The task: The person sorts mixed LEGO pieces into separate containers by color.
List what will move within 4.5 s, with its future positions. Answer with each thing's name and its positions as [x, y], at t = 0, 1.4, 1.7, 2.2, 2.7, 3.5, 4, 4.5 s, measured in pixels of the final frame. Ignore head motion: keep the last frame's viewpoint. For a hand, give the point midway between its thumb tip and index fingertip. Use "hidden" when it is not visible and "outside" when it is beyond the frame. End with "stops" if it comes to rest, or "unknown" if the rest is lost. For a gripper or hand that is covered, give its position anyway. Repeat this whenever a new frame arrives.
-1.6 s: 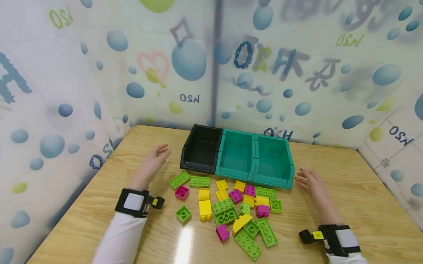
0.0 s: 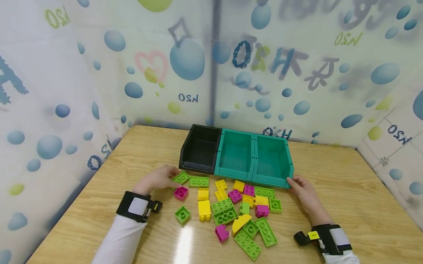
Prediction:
flat lime green LEGO plate: [180, 179] [174, 180] [171, 175] [172, 166] [183, 152] [199, 150] [202, 157] [203, 160]
left hand: [177, 181] [173, 179] [170, 173] [170, 164] [181, 150] [198, 148] [201, 154] [201, 156]

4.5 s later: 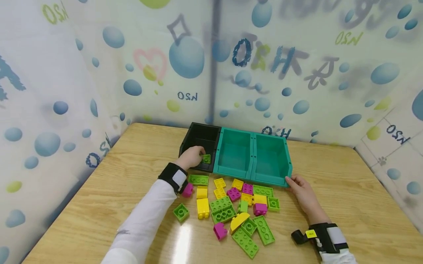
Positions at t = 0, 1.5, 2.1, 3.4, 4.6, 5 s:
small magenta LEGO brick: [188, 190] [188, 190] [188, 190] [188, 188] [186, 184] [185, 182]
left hand: [200, 155] [197, 159] [194, 169] [191, 191] [188, 188] [186, 187]

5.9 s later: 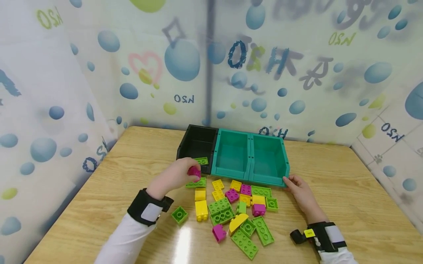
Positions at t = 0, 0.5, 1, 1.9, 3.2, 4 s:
small magenta LEGO brick: [194, 172] [206, 167] [219, 159] [225, 157] hidden [230, 166]
left hand: [196, 176] [207, 167] [219, 159] [225, 158] [229, 168] [236, 171]

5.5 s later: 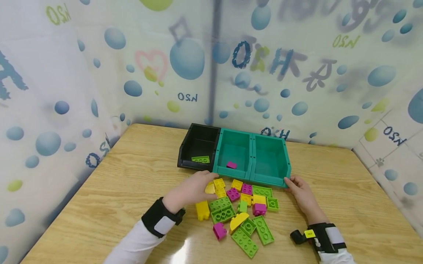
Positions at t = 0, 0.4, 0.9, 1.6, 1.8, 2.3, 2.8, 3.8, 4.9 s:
yellow square LEGO brick: [202, 210] [202, 210] [205, 210] [205, 209] [205, 208] [202, 199] [208, 179] [257, 169] [269, 167]
left hand: [215, 187] [208, 201] [207, 202] [204, 213] [203, 213] [199, 203] [211, 181] [257, 176] [266, 175]

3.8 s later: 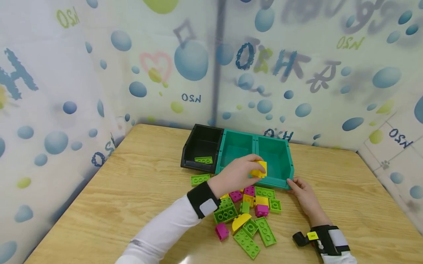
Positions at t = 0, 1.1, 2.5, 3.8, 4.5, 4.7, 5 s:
yellow square LEGO brick: [260, 169] [271, 168] [265, 168] stops
left hand: [259, 177] [269, 176] [269, 186] [258, 183] [238, 185] [228, 181] [217, 177]

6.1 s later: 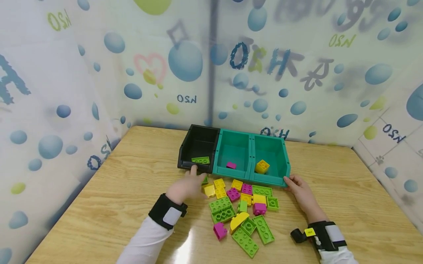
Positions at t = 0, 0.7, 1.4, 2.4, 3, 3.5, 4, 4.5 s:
flat lime green LEGO plate: [203, 181] [203, 181] [202, 180] [198, 156] [199, 152] [200, 150] [203, 155] [203, 153]
left hand: [204, 186] [201, 185] [198, 182] [195, 158] [196, 155] [196, 153] [198, 155] [200, 153]

